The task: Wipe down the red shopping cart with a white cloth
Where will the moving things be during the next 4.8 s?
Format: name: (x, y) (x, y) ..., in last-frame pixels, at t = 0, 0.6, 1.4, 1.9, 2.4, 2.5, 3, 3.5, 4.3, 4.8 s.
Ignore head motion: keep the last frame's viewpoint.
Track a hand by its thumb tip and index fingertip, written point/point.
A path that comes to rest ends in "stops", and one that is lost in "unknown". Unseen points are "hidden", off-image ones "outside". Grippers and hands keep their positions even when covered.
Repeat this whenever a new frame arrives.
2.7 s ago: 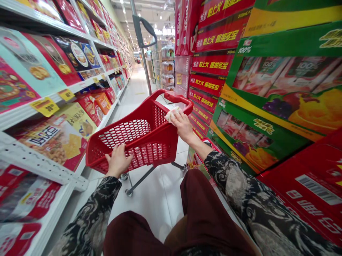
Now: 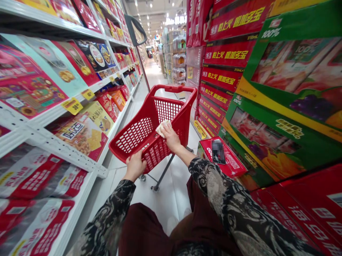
red shopping cart: (156, 129) (158, 126) (159, 127) (158, 127) (156, 127) (155, 128) (153, 132) (149, 133) (148, 133) (146, 132)
white cloth: (162, 128) (161, 133) (168, 143) (166, 157) (161, 154) (164, 155) (171, 137) (166, 147) (172, 143) (168, 157)
left hand: (144, 160)/(143, 150) (147, 163)/(150, 152) (148, 164)/(154, 149) (149, 164)/(153, 150) (148, 162)/(145, 153) (148, 163)/(146, 156) (157, 162)/(156, 154) (150, 164)/(150, 150) (153, 162)/(157, 150) (152, 163)/(156, 150)
right hand: (165, 134)/(159, 129) (164, 139)/(158, 135) (173, 154)/(168, 146) (172, 165)/(164, 161) (164, 166)/(157, 158) (167, 167)/(159, 160) (175, 148)/(169, 140) (171, 157)/(163, 152) (179, 153)/(173, 144) (175, 163)/(169, 157)

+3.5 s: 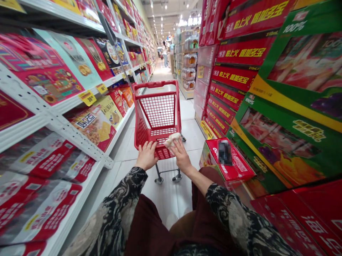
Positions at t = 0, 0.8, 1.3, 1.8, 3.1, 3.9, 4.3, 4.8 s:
red shopping cart: (158, 126) (156, 125) (155, 125) (157, 124) (163, 122) (168, 118) stops
white cloth: (173, 141) (179, 137) (174, 151) (167, 151) (169, 142) (169, 143) (180, 148) (168, 146)
left hand: (156, 157)/(157, 143) (159, 155)/(163, 143) (158, 155)/(162, 144) (156, 154)/(163, 144) (156, 145)/(159, 142) (165, 141)/(163, 138) (178, 159)/(178, 145) (171, 149)/(166, 150)
right hand: (177, 151)/(169, 146) (185, 148)/(180, 138) (181, 157)/(175, 151) (171, 161)/(166, 157) (173, 151)/(167, 147) (176, 147)/(176, 147) (180, 147)/(179, 144) (169, 155)/(169, 142)

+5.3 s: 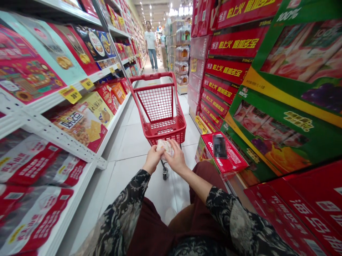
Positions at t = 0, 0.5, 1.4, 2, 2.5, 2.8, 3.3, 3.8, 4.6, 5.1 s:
white cloth: (164, 146) (165, 131) (154, 150) (158, 139) (154, 148) (159, 145) (168, 131) (173, 147) (171, 145) (157, 144)
left hand: (167, 149)/(163, 147) (149, 145)/(150, 134) (146, 150)/(153, 139) (162, 143)/(161, 141) (157, 152)/(157, 146) (159, 150)/(158, 141) (149, 147)/(151, 137) (150, 151)/(152, 137) (152, 150)/(154, 136) (149, 148)/(152, 133)
right hand: (163, 152)/(166, 139) (167, 141)/(159, 134) (158, 155)/(150, 151) (161, 148)/(158, 137) (158, 153)/(158, 138) (156, 148)/(157, 137) (171, 138)/(166, 129) (173, 154)/(168, 152) (175, 153)/(168, 150) (159, 153)/(153, 151)

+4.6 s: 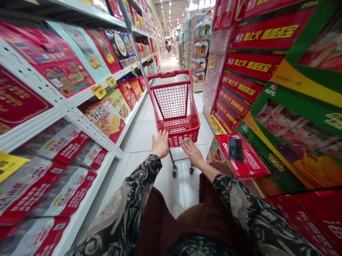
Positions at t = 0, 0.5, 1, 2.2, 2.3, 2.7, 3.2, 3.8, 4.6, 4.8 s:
white cloth: (184, 142) (171, 140) (167, 141) (174, 133) (173, 134) (179, 134) (187, 130) (182, 131) (171, 138) (174, 141)
left hand: (166, 145)/(168, 132) (164, 143)/(167, 129) (162, 142)/(167, 127) (162, 144)/(168, 134) (162, 144)/(168, 135) (173, 137)/(176, 128) (184, 143)/(184, 132) (177, 138)/(180, 131) (166, 134)/(166, 129) (171, 135)/(173, 132)
right hand: (188, 150)/(181, 147) (172, 149)/(166, 146) (168, 149)/(163, 148) (177, 136)/(172, 129) (176, 138)/(171, 132) (185, 137)/(179, 131) (189, 135)/(188, 127) (179, 139)/(177, 125) (176, 138)/(172, 130) (178, 138)/(174, 132)

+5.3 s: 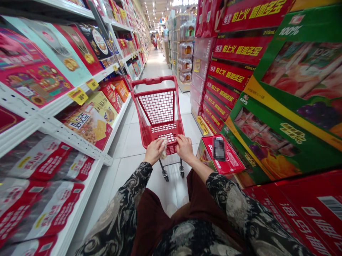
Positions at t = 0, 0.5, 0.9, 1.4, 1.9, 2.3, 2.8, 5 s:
red shopping cart: (160, 119) (160, 119) (160, 118) (159, 118) (160, 118) (160, 119) (159, 118) (150, 126)
white cloth: (163, 149) (163, 146) (163, 145) (172, 143) (167, 144) (156, 145) (163, 145) (170, 143)
left hand: (164, 146)/(164, 140) (176, 143)/(179, 137) (162, 148)/(164, 141) (168, 146)/(171, 140) (164, 148)/(166, 141) (153, 150)/(155, 143) (160, 149)/(163, 142) (169, 148)/(172, 142)
right hand: (178, 145)/(174, 138) (180, 145)/(176, 133) (183, 145)/(179, 132) (182, 147)/(176, 136) (180, 148)/(175, 137) (180, 149)/(174, 139) (174, 150)/(169, 141) (183, 151)/(179, 141)

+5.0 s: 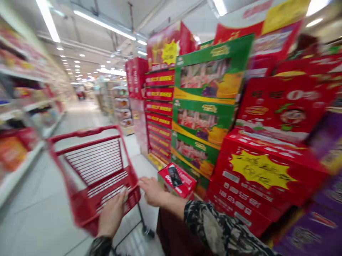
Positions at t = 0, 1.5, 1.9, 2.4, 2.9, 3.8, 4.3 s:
red shopping cart: (99, 181) (102, 185) (99, 195) (99, 197) (94, 205) (72, 230) (70, 240)
white cloth: (125, 193) (106, 218) (123, 220) (141, 211) (130, 213) (108, 218) (80, 233)
left hand: (125, 200)/(128, 191) (107, 220)/(109, 212) (118, 224)/(122, 212) (137, 221)/(143, 202) unknown
right hand: (143, 193)/(136, 185) (146, 196)/(134, 188) (147, 196)/(138, 187) (149, 216)/(145, 205) (146, 211)/(143, 207) (147, 181)/(143, 177) (145, 187)/(142, 192)

